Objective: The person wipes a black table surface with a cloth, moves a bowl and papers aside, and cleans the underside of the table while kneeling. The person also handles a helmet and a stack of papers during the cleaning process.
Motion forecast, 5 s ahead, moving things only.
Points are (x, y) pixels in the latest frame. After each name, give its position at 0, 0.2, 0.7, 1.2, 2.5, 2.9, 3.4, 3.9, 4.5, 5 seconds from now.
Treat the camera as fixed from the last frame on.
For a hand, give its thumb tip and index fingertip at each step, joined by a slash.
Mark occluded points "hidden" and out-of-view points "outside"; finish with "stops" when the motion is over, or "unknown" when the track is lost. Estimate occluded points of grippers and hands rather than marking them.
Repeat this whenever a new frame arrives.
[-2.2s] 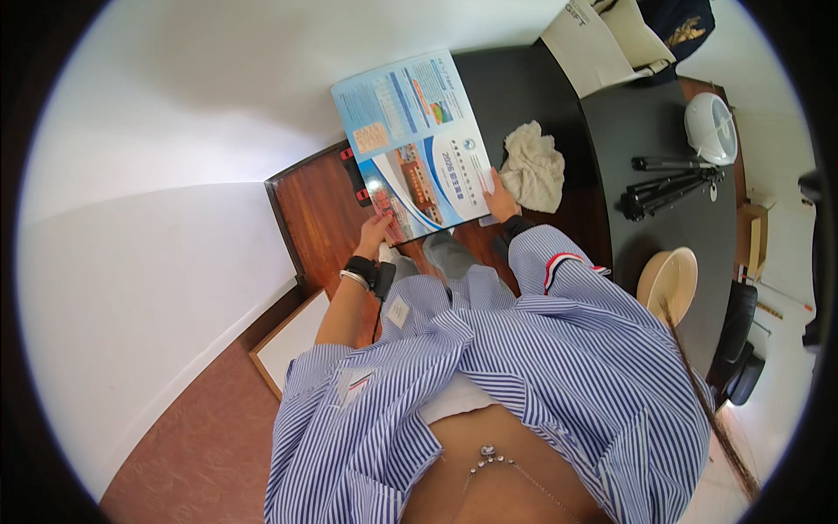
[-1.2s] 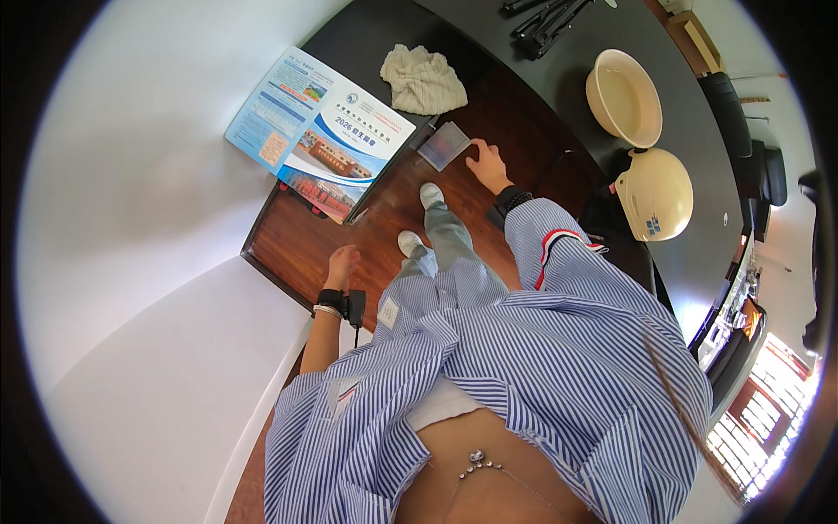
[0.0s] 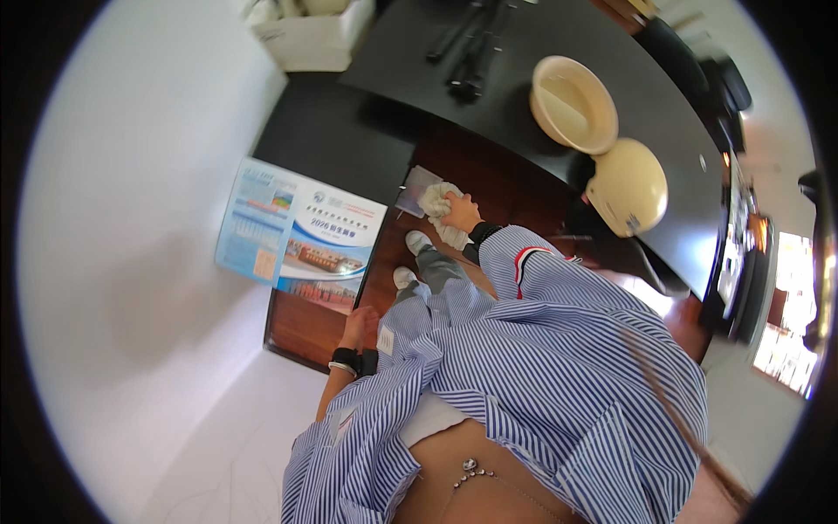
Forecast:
white cloth: (445, 212) (467, 225) (438, 221) (434, 152) (442, 127) stops
cream helmet: (628, 186) (628, 186) (628, 186) (628, 186) (588, 194) (590, 196) (580, 206) (499, 240) (343, 251) (284, 244)
left hand: (366, 306)/(371, 306) (377, 295)/(381, 295) (427, 219)/(435, 216) (432, 150)/(433, 137) (543, 172)/(537, 161) (573, 179)/(554, 163) (565, 190)/(547, 173) (473, 232)/(457, 208) (322, 272)/(318, 261) (277, 271)/(282, 268)
right hand: (442, 223)/(443, 196) (462, 229)/(471, 203) (449, 234)/(448, 200) (513, 213)/(510, 202) (632, 212)/(632, 213) (629, 212)/(615, 207) (624, 218)/(613, 208) (552, 247)/(545, 234) (364, 213)/(370, 200) (278, 204)/(295, 188)

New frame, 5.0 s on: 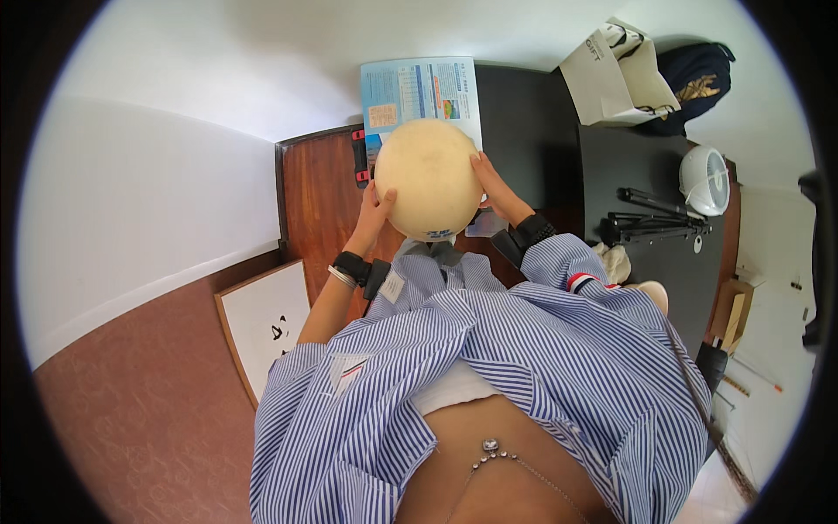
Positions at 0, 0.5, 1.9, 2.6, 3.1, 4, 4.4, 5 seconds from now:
cream helmet: (427, 179) (419, 135) (409, 172) stops
stack of pastel notebooks: (486, 224) (486, 224) (486, 224) (486, 224) (486, 224) (486, 224) (474, 198) (472, 197)
left hand: (394, 189)/(382, 180) (380, 131)/(372, 135) (350, 172)/(343, 170) (346, 246)/(331, 230) (377, 234)/(371, 215) (371, 228)/(366, 218) (363, 236)/(357, 226) (361, 241)/(356, 231)
right hand: (473, 155)/(481, 154) (461, 114)/(465, 120) (510, 212)/(507, 217) (495, 272)/(492, 271) (485, 263)/(483, 262) (475, 214)/(472, 217) (477, 211)/(468, 212) (473, 208)/(467, 209)

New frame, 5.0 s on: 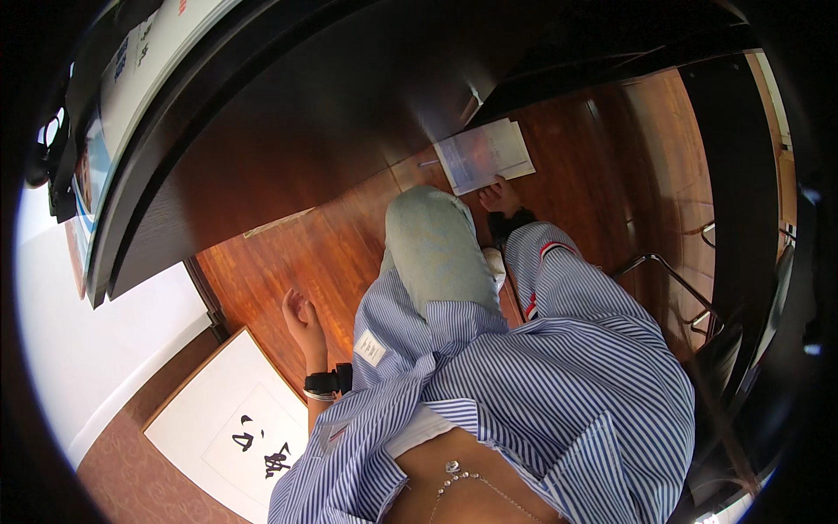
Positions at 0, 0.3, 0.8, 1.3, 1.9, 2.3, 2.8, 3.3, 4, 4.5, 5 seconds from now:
cream helmet: (55, 138) (55, 138) (55, 138) (55, 138) (55, 138) (55, 138) hidden outside outside outside outside
stack of pastel notebooks: (484, 156) (483, 153) (531, 174) hidden hidden hidden hidden hidden hidden hidden hidden
left hand: (307, 302)/(293, 290) (304, 305)/(290, 293) (300, 317)/(289, 300) (144, 368)/(192, 339) unknown
right hand: (495, 173)/(487, 180) (490, 168)/(486, 174) (538, 187)/(532, 185) (543, 276)/(505, 274) unknown

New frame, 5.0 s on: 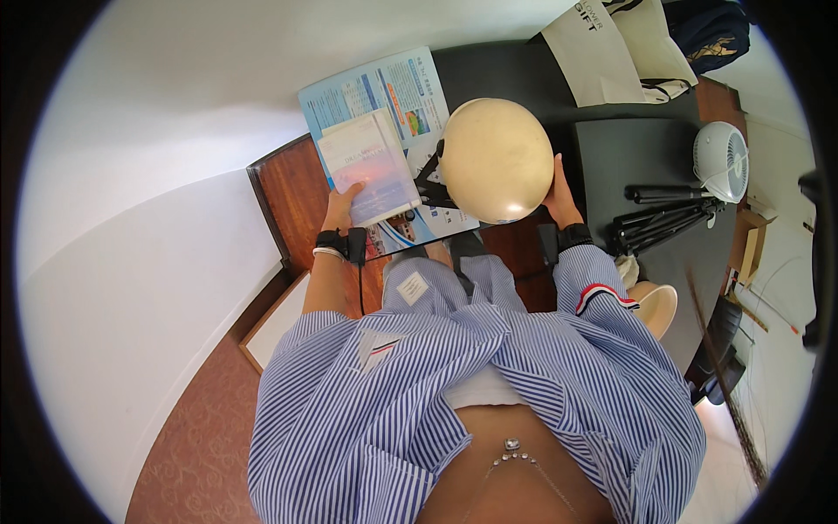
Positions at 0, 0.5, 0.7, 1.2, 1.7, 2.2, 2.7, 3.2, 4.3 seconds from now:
white cloth: (627, 270) (627, 270) (627, 270) (627, 270) (627, 270) (627, 270) (627, 270) (627, 270) (569, 244)
cream helmet: (496, 160) (495, 160) (494, 160) (498, 169) (470, 203) (382, 192) (368, 156) (372, 154) (336, 161)
left hand: (363, 182)/(362, 177) (364, 168)/(333, 163) (439, 163)/(423, 155) (465, 169)/(436, 166) (432, 224)/(404, 215) (327, 212)/(323, 207) (311, 157)/(317, 160) (311, 159)/(327, 161) (351, 242)/(353, 242)
right hand: (560, 156)/(536, 154) (559, 156)/(535, 155) (556, 148)/(533, 149) (560, 154)/(535, 153) (542, 177)/(514, 173) (446, 155)/(422, 156) (415, 117)/(397, 125) (426, 119)/(421, 127) (563, 272)/(587, 271)

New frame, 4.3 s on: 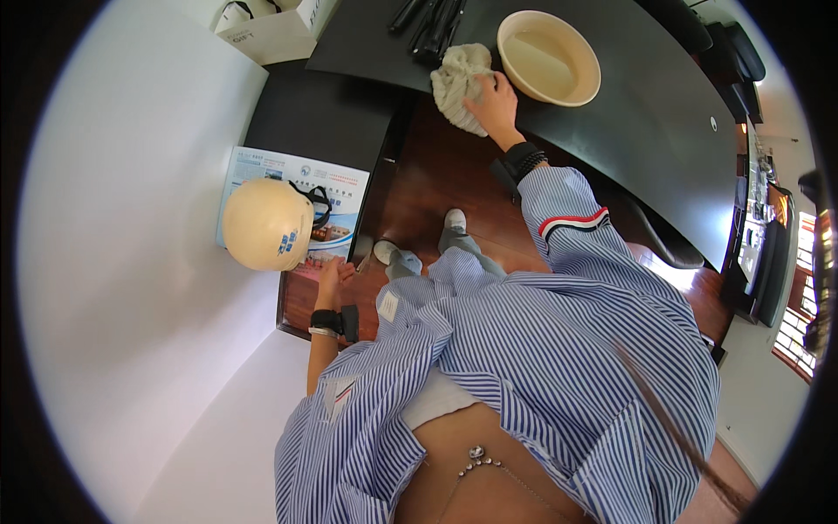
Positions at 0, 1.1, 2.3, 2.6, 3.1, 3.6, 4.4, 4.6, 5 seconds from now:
white cloth: (460, 86) (559, 173) (579, 195) (564, 206) (555, 191) (506, 143) (529, 143) (534, 150) (546, 161)
beige plastic basin: (549, 59) (558, 70) (554, 120) (519, 180) (466, 246) (435, 215) (439, 189) (439, 179) (441, 169)
left hand: (333, 257)/(342, 259) (512, 79)/(505, 82) (504, 162)/(503, 148) (482, 225)/(474, 205) (458, 278)/(450, 262) (436, 246)/(429, 236) (433, 217)/(428, 210) (434, 205)/(430, 196) (436, 193)/(433, 185)
right hand: (467, 100)/(478, 77) (580, 174)/(586, 157) (607, 203)/(605, 183) (588, 211)/(585, 193) (567, 204)/(567, 186) (513, 156)/(510, 141) (525, 150)/(526, 139) (529, 154)/(531, 143) (541, 165)/(543, 153)

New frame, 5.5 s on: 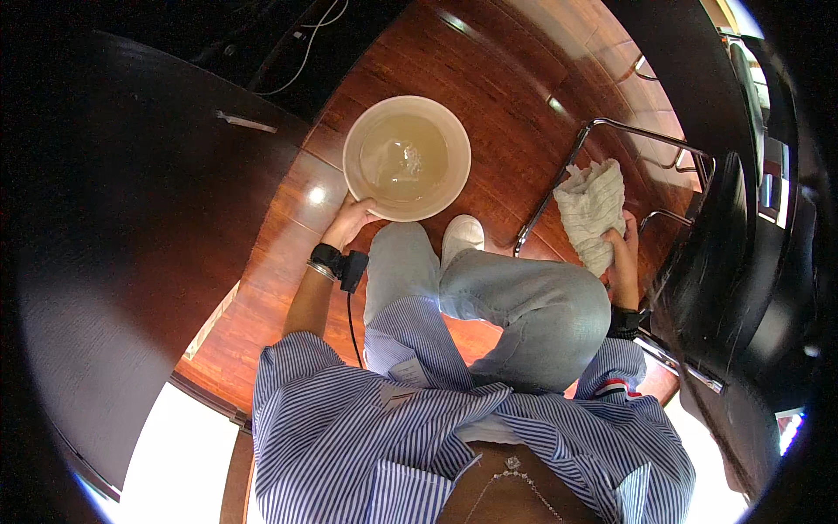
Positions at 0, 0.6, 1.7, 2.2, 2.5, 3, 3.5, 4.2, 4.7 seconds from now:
white cloth: (592, 212) (590, 208) (102, 155) (90, 375) (44, 175) (177, 381) (155, 435) (128, 110) (251, 50)
beige plastic basin: (406, 159) (414, 161) (444, 231) stops
left hand: (376, 199)/(376, 181) (375, 198)/(366, 183) (249, 365)/(245, 347) (254, 408)/(249, 393) (257, 393)/(253, 378) (259, 411)/(253, 399) (267, 416)/(261, 405) (268, 396)/(266, 383) (291, 382)/(291, 369)
right hand: (606, 232)/(614, 212) (607, 229)/(615, 205) (105, 282)/(127, 67) (147, 342)/(99, 410) unknown

